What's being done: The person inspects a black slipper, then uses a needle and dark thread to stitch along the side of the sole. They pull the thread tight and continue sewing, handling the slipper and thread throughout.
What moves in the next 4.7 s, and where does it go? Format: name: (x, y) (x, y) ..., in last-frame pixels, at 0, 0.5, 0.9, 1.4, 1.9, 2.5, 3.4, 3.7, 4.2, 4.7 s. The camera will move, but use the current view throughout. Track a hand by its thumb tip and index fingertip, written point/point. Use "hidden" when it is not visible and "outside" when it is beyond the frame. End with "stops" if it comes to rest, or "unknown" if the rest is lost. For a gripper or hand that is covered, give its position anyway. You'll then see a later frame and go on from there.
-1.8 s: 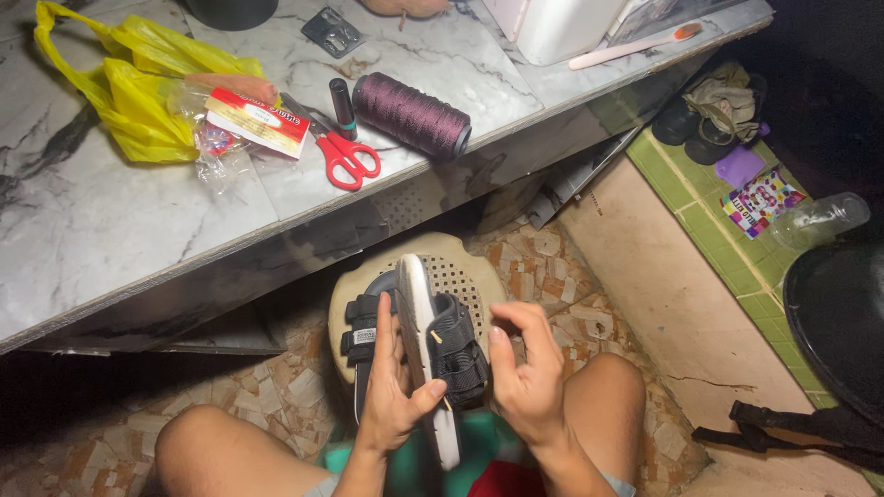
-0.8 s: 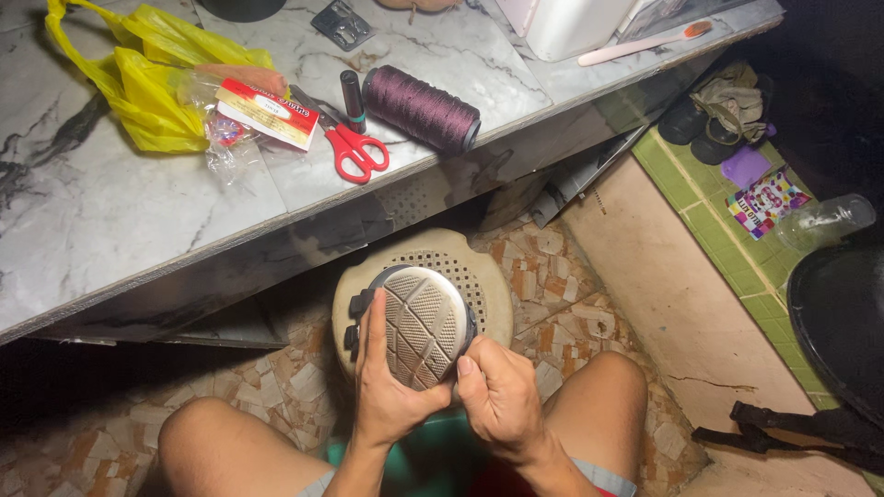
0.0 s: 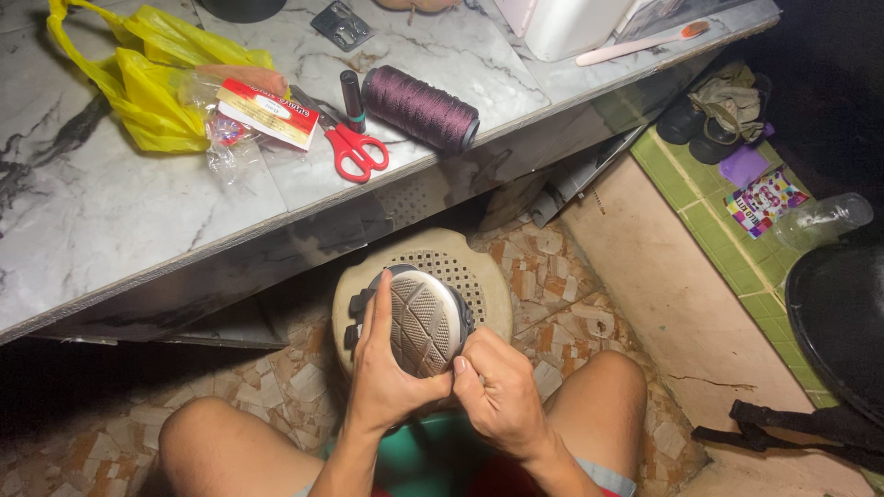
black slipper with white sole: (424, 327) (425, 327) (430, 326) (379, 328) (375, 336) (381, 325) (427, 305) (410, 303) (424, 317) (441, 302)
thin golden needle: hidden hidden hidden (403, 380) (399, 370) (418, 365) (428, 357) (431, 354) hidden hidden
left hand: (455, 369)/(381, 269) (454, 374)/(392, 264) (451, 371)/(405, 264) (391, 345)/(324, 263) (369, 334)/(339, 294) (395, 329)/(317, 276) (450, 345)/(385, 248) (438, 320)/(362, 239) (448, 342)/(382, 262) (468, 345)/(396, 247)
right hand: (457, 360)/(465, 371) (454, 364)/(463, 377) (458, 360)/(464, 373) (466, 343)/(459, 337) (467, 331)/(470, 326) (421, 384)/(438, 373) (446, 368)/(448, 368) (460, 363)/(462, 371) (442, 369)/(449, 366) (458, 365)/(459, 371)

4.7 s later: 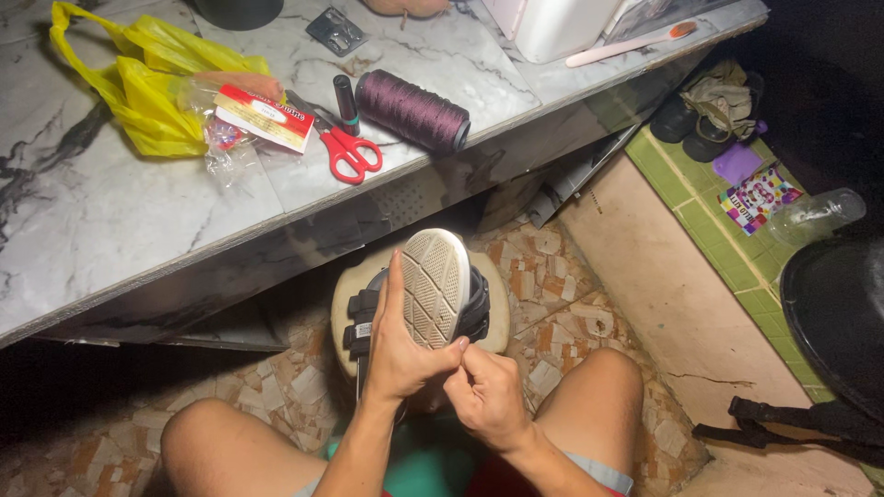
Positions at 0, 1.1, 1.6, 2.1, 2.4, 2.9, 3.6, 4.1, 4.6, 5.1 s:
black slipper with white sole: (438, 301) (410, 316) (393, 339) (393, 345) (400, 346) (437, 324) (449, 350) (462, 320) (452, 292) (448, 300)
left hand: (465, 343)/(393, 247) (414, 334)/(392, 264) (367, 322)/(402, 309) (367, 325)/(401, 310) (371, 327)/(407, 315) (447, 358)/(395, 291) (392, 307)/(391, 303) (415, 323)/(424, 343) (420, 347)/(441, 347) (456, 383)/(440, 344)
right hand: (456, 363)/(457, 369) (483, 364)/(485, 372) (459, 333)/(468, 334) (465, 328)/(471, 316) (457, 332)/(466, 315) (448, 360)/(450, 319) (529, 330)/(473, 333) (464, 364)/(493, 298) (451, 390)/(497, 298) (474, 400)/(504, 294)

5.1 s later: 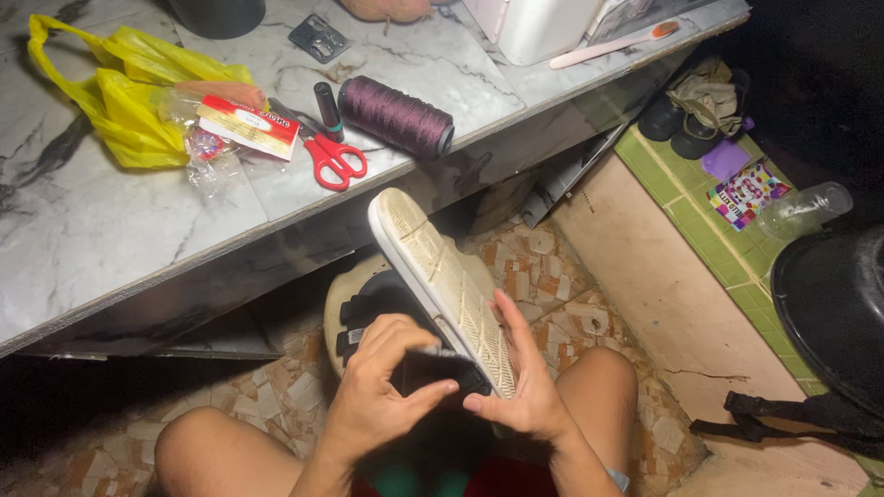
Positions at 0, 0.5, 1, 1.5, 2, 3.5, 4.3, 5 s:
black slipper with white sole: (441, 301) (446, 291) (431, 298) (450, 290) (466, 290) (433, 346) (429, 327) (421, 345)
left hand: (450, 384)/(433, 346) (421, 395)/(444, 373) (434, 367)/(432, 357) (441, 397)/(461, 368) (447, 340)/(431, 317) (402, 353)/(406, 350) (424, 337)/(431, 335) (421, 368)/(420, 372)
right hand: (469, 401)/(498, 294) (475, 389)/(506, 287) (466, 396)/(499, 288) (497, 382)/(494, 288) (516, 365)/(477, 327) (525, 318)/(502, 311) (445, 362)/(445, 346) (513, 311)/(500, 312)

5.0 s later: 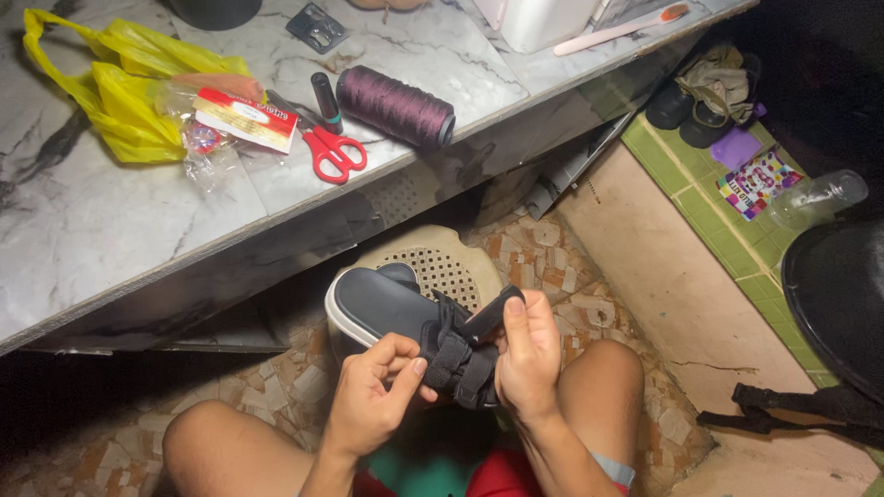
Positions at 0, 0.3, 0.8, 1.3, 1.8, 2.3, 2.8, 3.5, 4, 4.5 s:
black slipper with white sole: (421, 338) (455, 357) (417, 328) (400, 334) (405, 320) (405, 321) (407, 325) (406, 291) (406, 287) (404, 294)
left hand: (421, 361)/(421, 365) (433, 380)/(416, 367) (417, 344)/(432, 346) (420, 347)/(422, 347) (415, 356)/(413, 361) (411, 346)/(411, 354) (446, 362)/(433, 356) (428, 371)/(426, 363) (430, 378)/(433, 368) (430, 367)/(424, 367)
right hand: (514, 304)/(502, 305) (554, 280)/(536, 284) (455, 353)/(479, 290) (443, 382)/(440, 327) (456, 349)/(460, 337) (471, 341)/(473, 337) (456, 350)/(462, 330) (469, 363)/(475, 359) (459, 370)/(467, 341) (462, 333)/(459, 303)

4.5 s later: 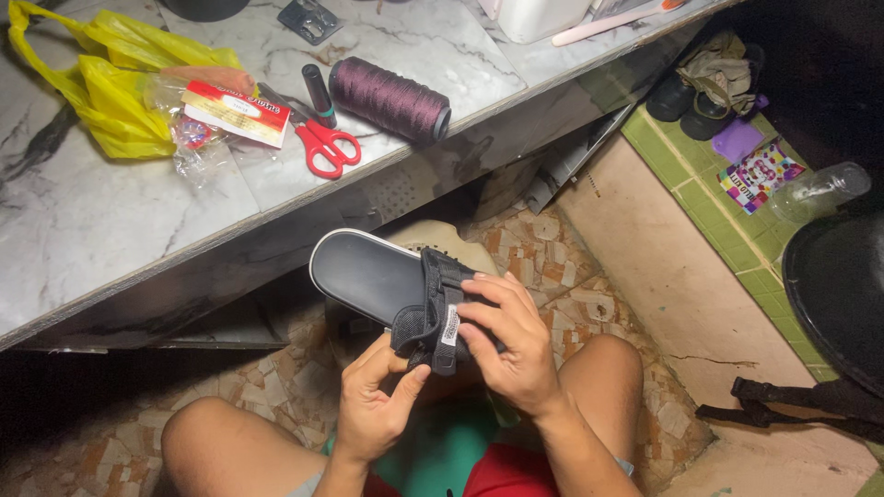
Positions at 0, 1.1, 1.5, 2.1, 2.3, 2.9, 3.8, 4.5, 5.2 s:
black slipper with white sole: (402, 294) (421, 351) (420, 331) (424, 328) (425, 328) (434, 318) (437, 313) (412, 301) (437, 334)
left hand: (428, 367)/(422, 367) (442, 366)/(432, 360) (414, 335)/(427, 292) (434, 351)/(419, 298) (413, 326)/(429, 331) (446, 340)/(459, 333) (401, 306)/(426, 303) (424, 339)/(428, 306) (440, 373)/(433, 351)
right hand: (460, 333)/(457, 303) (472, 301)/(464, 292) (463, 335)/(456, 318) (508, 323)/(500, 314) (514, 325)/(506, 319) (493, 344)/(486, 332) (463, 368)/(443, 349) (486, 342)/(508, 292) (484, 350)/(456, 323)

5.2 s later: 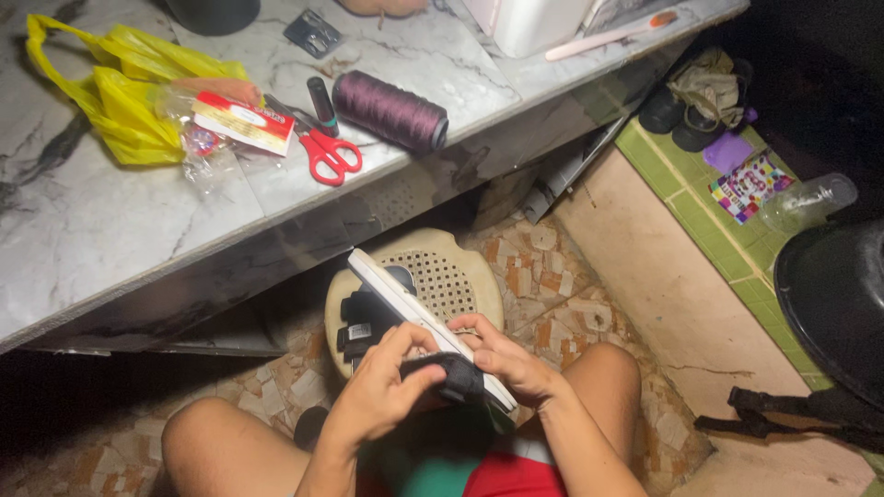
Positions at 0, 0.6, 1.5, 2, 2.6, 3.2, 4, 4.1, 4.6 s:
black slipper with white sole: (432, 338) (439, 318) (401, 325) (422, 306) (422, 306) (401, 291) (422, 346) stops
left hand: (436, 377)/(429, 355) (415, 395)/(436, 382) (382, 342)/(404, 327) (433, 327)/(443, 318) (441, 331)/(448, 304) (416, 324)/(421, 312) (306, 221)/(242, 143) (303, 206)/(233, 136) (322, 229)/(255, 153)
right hand: (478, 353)/(451, 328) (479, 361)/(446, 300) (470, 326)/(457, 307) (437, 367)/(442, 299) (450, 354)/(452, 306) (396, 279)/(390, 247) (271, 165)/(245, 93) (254, 133)/(232, 75) (258, 110)/(257, 97)

